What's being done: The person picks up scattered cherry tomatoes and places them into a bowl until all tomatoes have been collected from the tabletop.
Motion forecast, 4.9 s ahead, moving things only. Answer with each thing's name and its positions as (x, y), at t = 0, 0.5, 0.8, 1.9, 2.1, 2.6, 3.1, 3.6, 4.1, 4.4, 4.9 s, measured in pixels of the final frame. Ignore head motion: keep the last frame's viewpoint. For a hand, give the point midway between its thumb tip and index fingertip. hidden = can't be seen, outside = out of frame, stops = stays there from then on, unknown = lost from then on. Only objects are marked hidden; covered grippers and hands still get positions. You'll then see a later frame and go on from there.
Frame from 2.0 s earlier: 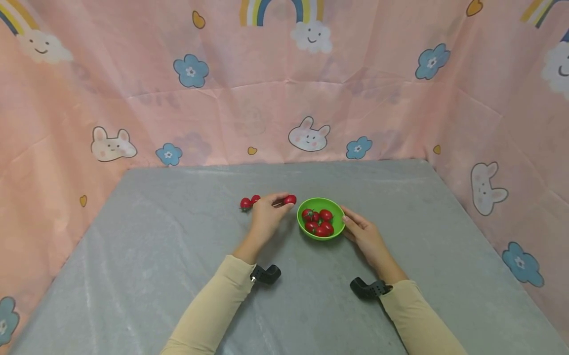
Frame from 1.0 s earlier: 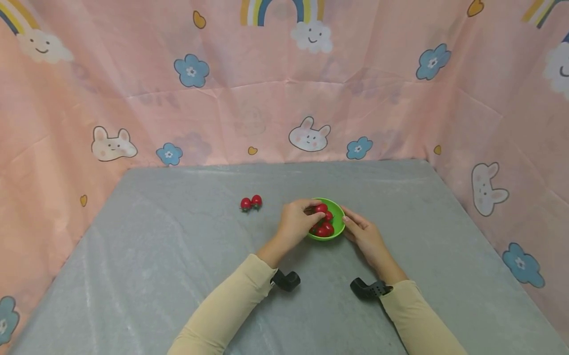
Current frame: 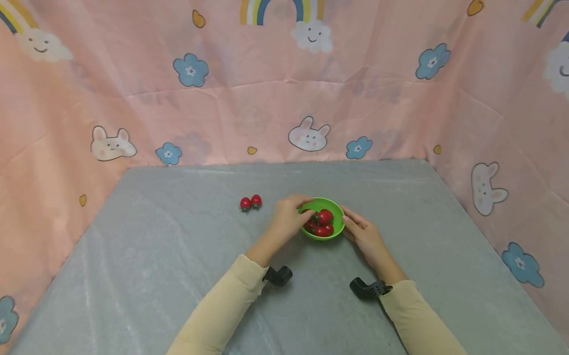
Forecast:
left hand: (321, 206) (267, 188) (259, 190) (254, 198) (254, 199) stops

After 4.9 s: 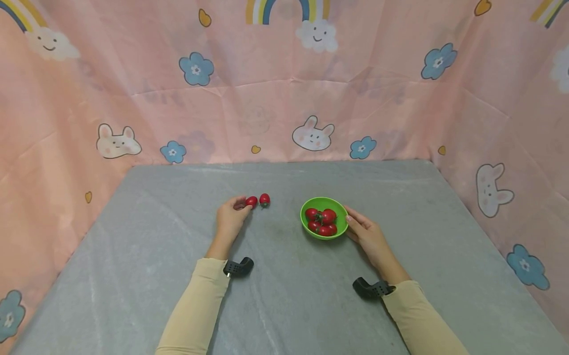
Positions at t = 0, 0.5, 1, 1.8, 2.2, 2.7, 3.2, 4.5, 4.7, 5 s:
red cherry tomato: (252, 201) (252, 201) (252, 197) (283, 194) (298, 196) (311, 200) (317, 204) stops
left hand: (258, 202) (262, 200) (263, 197) (294, 194) (308, 197) (321, 200) (327, 204) (311, 200) (302, 197) (289, 192)

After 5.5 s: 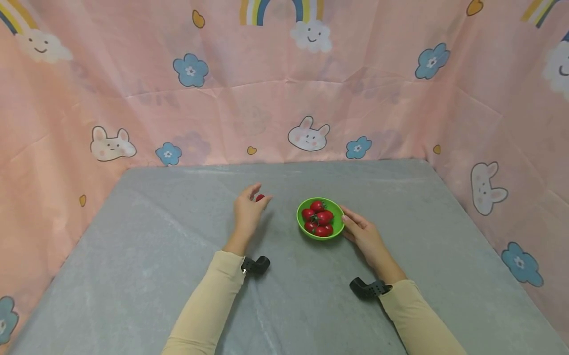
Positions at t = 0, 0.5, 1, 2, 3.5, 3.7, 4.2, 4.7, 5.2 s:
red cherry tomato: (260, 199) (260, 199) (261, 199) (263, 199) (282, 190) (286, 191) (296, 192) (304, 199) (311, 205)
left hand: (275, 190) (271, 193) (271, 196) (274, 196) (294, 190) (298, 190) (307, 192) (316, 198) (322, 205)

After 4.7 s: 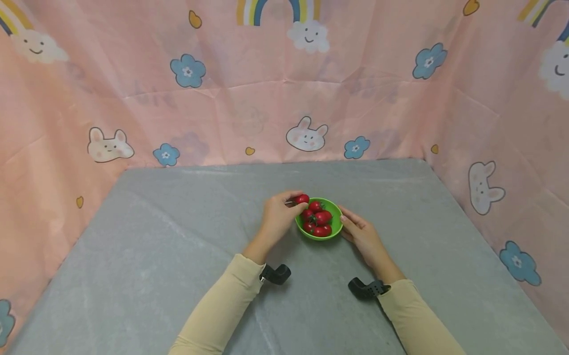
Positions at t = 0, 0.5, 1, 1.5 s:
red cherry tomato: (302, 199) (309, 205) (311, 210) (311, 213)
left hand: (314, 198) (320, 205) (323, 210) (322, 213)

